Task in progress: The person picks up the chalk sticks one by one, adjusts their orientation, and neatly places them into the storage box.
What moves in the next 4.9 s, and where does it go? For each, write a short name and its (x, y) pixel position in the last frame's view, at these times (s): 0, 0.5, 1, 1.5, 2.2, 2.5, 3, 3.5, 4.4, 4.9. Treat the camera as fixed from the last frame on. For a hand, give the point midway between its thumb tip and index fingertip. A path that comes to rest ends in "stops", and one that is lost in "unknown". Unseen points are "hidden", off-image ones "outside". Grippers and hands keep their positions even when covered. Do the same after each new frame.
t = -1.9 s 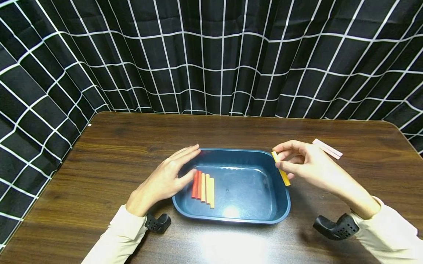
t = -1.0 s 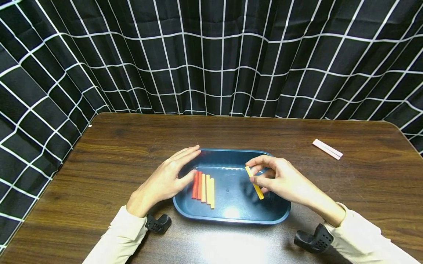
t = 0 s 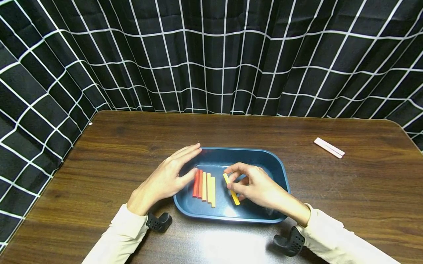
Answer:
yellow chalk stick: (231, 189) (226, 188) (226, 188) (217, 189) stops
right hand: (234, 176) (231, 175) (232, 174) (230, 174) (246, 166) (256, 161) (275, 151) (290, 146) (309, 144) (315, 144)

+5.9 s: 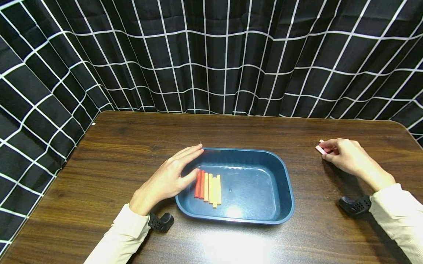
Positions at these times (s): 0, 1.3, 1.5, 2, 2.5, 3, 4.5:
pink chalk stick: (327, 154) (317, 154) (315, 154) (305, 157) (289, 161) (270, 167) (230, 182)
right hand: (320, 149) (313, 146) (311, 146) (300, 146) (287, 150) (271, 154) (234, 169)

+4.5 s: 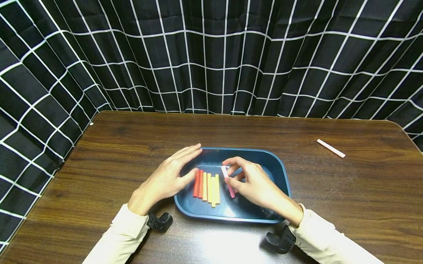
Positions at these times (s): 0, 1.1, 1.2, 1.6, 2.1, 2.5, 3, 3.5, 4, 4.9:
pink chalk stick: (228, 182) (222, 189) stops
right hand: (232, 169) (232, 174) (232, 174) (235, 172) (248, 168) (272, 161) (299, 151) (312, 142) (324, 142) (327, 149)

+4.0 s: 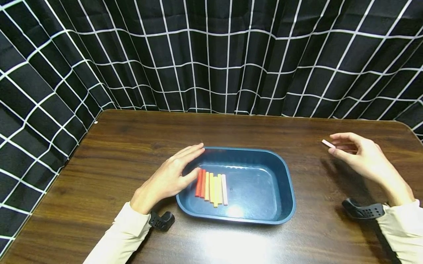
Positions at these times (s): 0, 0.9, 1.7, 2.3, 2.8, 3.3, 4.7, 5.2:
pink chalk stick: (334, 147) (337, 152) (337, 156) (330, 152) (319, 151) (314, 153) (272, 170) (251, 177)
right hand: (329, 143) (332, 150) (330, 153) (326, 147) (317, 146) (310, 147) (273, 158) (255, 165)

